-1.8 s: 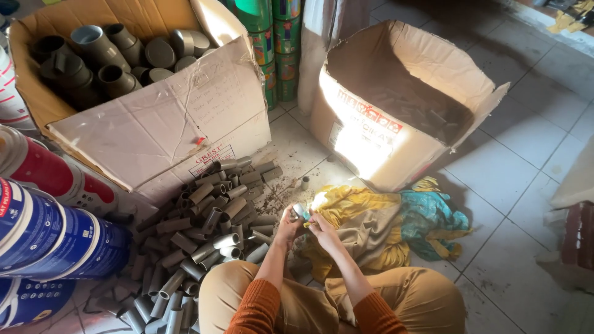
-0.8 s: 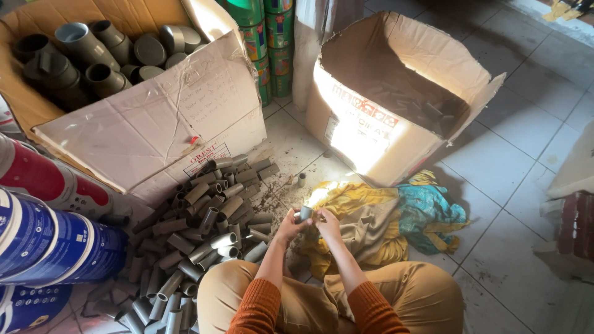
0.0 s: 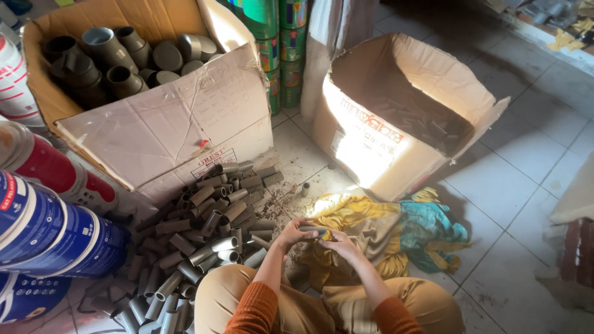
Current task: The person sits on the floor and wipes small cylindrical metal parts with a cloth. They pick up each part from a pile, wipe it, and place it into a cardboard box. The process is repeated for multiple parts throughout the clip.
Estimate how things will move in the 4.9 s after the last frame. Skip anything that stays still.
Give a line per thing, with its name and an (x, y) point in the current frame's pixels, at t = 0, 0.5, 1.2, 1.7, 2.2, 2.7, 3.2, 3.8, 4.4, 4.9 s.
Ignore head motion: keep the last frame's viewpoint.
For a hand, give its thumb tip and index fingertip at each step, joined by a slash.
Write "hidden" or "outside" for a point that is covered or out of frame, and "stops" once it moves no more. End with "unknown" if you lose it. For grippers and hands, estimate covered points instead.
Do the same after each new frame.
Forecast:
short gray pipe coupling: (313, 231) (294, 224) (298, 222) (303, 216) (282, 208) (307, 221) (307, 225) (317, 224) (320, 238) (319, 222)
beige rag: (369, 239) (369, 239) (369, 239) (369, 239) (369, 239) (360, 249) (364, 242) (366, 235) (352, 239) (340, 245)
left hand: (321, 235)/(316, 223) (302, 216)/(289, 223) (307, 217)/(297, 213) (308, 217)/(300, 205) (294, 213)/(279, 205) (307, 213)/(297, 220) (308, 219)/(299, 222) (315, 216)/(311, 221) (319, 226)/(314, 229) (319, 220)/(316, 209)
right hand: (318, 241)/(318, 231) (302, 246)/(302, 237) (311, 237)/(312, 229) (313, 228)/(322, 224) (307, 237)/(300, 228) (359, 240)/(365, 239) (390, 216)/(393, 215) (398, 219)/(391, 215) (332, 248)/(325, 250) (327, 243)/(322, 239)

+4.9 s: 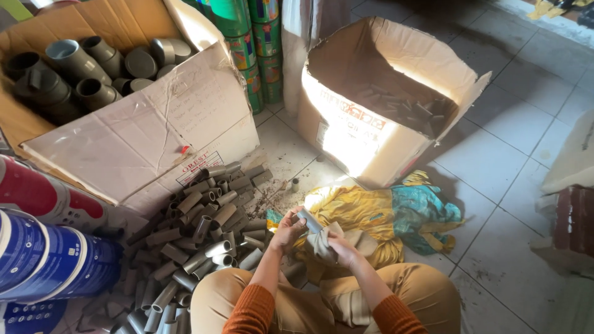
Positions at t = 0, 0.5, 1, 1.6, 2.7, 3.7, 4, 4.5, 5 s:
beige rag: (331, 243) (339, 247) (332, 239) (331, 244) (333, 242) (331, 241) (332, 244) (326, 220) (328, 221)
left hand: (308, 219)/(304, 208) (315, 227)/(309, 219) (311, 238)/(308, 222) (307, 225)/(298, 204) (318, 227)/(314, 220) (314, 226)/(304, 208) (318, 232)/(317, 223) (305, 217)/(311, 222) (321, 222)/(322, 228)
right hand: (320, 241)/(315, 237) (319, 244)/(314, 240) (328, 237)/(325, 237) (324, 235)/(321, 227) (327, 216)/(326, 224) (310, 232)/(312, 215) (324, 221)/(325, 218) (311, 229)/(310, 221) (337, 206)/(333, 211)

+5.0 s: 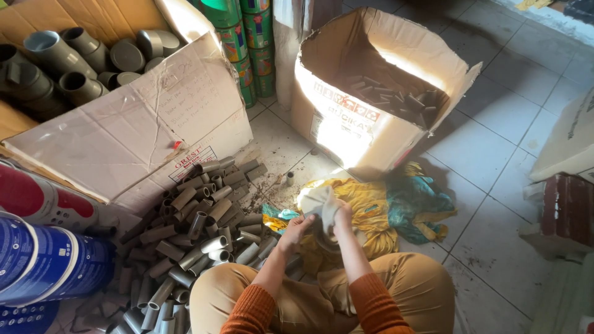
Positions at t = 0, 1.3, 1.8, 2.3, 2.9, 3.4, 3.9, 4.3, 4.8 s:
short gray pipe coupling: (312, 220) (346, 179) (408, 93) hidden hidden hidden hidden hidden hidden
short gray pipe coupling: hidden hidden hidden hidden hidden (275, 202) (298, 212) (294, 214) (303, 218)
beige rag: (324, 212) (357, 222) stops
left hand: (317, 213)/(318, 219) (296, 207)/(296, 203) (296, 212)/(298, 207) (276, 195)/(276, 193) (234, 175)/(239, 175) (281, 200)/(277, 199) (293, 209)/(289, 206) (301, 213)/(288, 210) (313, 227)/(305, 205)
right hand: (332, 197)/(329, 203) (355, 180)/(359, 174) (405, 99)/(418, 81) (345, 183)/(344, 180) (331, 215)/(326, 210) (294, 231)/(296, 228) (311, 206)/(313, 203) (307, 207)/(306, 203) (311, 207)/(313, 203)

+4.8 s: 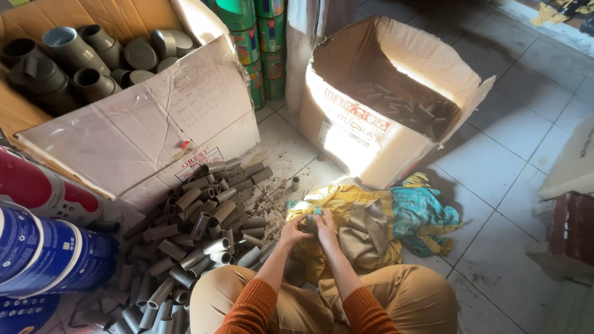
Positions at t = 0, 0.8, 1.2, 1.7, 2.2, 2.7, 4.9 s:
short gray pipe coupling: (307, 225) (297, 212) (299, 216) (305, 223) (275, 206) (311, 216) (318, 232)
beige rag: (364, 234) (364, 234) (364, 234) (364, 234) (364, 234) (359, 234) (343, 251)
left hand: (317, 235)/(310, 211) (306, 216)/(294, 205) (301, 211)/(288, 199) (299, 226)/(309, 218) (282, 206)/(266, 205) (309, 212)/(308, 206) (332, 236)/(323, 231)
right hand: (316, 214)/(318, 210) (308, 236)/(304, 226) (310, 236)/(306, 226) (312, 233)/(308, 225) (331, 217)/(329, 212) (377, 208)/(378, 201) (330, 233)/(330, 228)

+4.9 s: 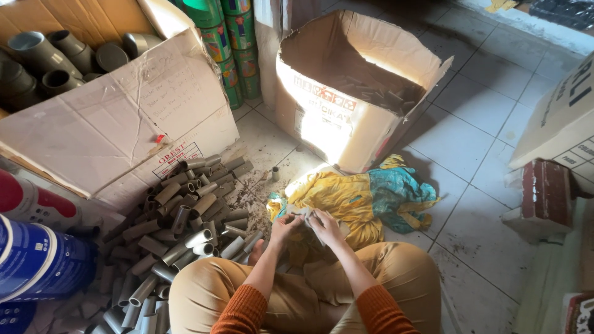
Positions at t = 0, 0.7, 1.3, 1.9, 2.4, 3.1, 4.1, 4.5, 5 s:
short gray pipe coupling: (297, 216) (305, 218) (304, 220) (304, 216) (312, 223) (312, 214) (312, 222) (305, 207) (296, 213)
beige rag: (320, 228) (321, 226) (320, 227) (323, 227) (319, 222) (317, 215) (323, 225) (329, 218) (321, 223)
left hand: (311, 218)/(303, 216) (308, 223)/(300, 211) (309, 229)/(305, 222) (305, 214)/(296, 206) (312, 222)/(310, 215) (312, 223)/(303, 213) (317, 229)/(315, 214) (299, 209)/(293, 201) (295, 209)/(286, 198)
right hand: (310, 218)/(310, 213) (320, 212)/(319, 207) (315, 216)/(316, 210) (321, 206)/(319, 207) (318, 207)/(318, 207) (328, 205)/(323, 201) (328, 208)/(326, 210) (344, 201)/(341, 202) (306, 228)/(313, 215)

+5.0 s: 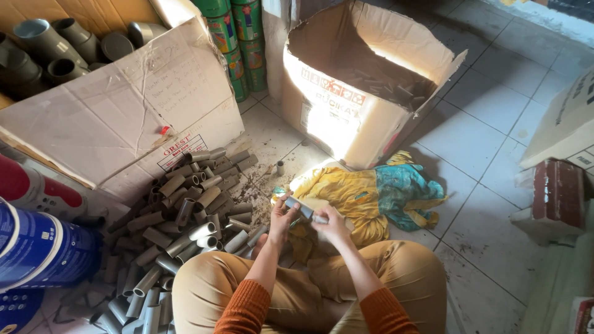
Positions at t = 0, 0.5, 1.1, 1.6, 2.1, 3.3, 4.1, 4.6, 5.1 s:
short gray pipe coupling: (300, 208) (292, 203) (292, 206) (296, 213) (294, 207) (298, 202) (282, 201) (321, 193) (428, 75)
beige rag: (325, 218) (320, 222) (323, 220) (320, 215) (317, 227) (317, 228) (334, 205) (329, 222) (329, 222)
left hand: (298, 204)/(290, 192) (289, 198)/(283, 191) (287, 199)/(285, 195) (296, 205)/(293, 205) (295, 204)/(287, 199) (297, 201)/(291, 187) (272, 191)/(272, 201) (282, 204)/(286, 201) (297, 211)/(294, 205)
right hand: (309, 223)/(317, 210) (322, 213)/(320, 204) (315, 225)/(312, 211) (316, 227)/(313, 229) (319, 227)/(314, 227) (315, 229)/(308, 219) (343, 211)/(341, 205) (326, 198)/(325, 188) (409, 85)/(439, 66)

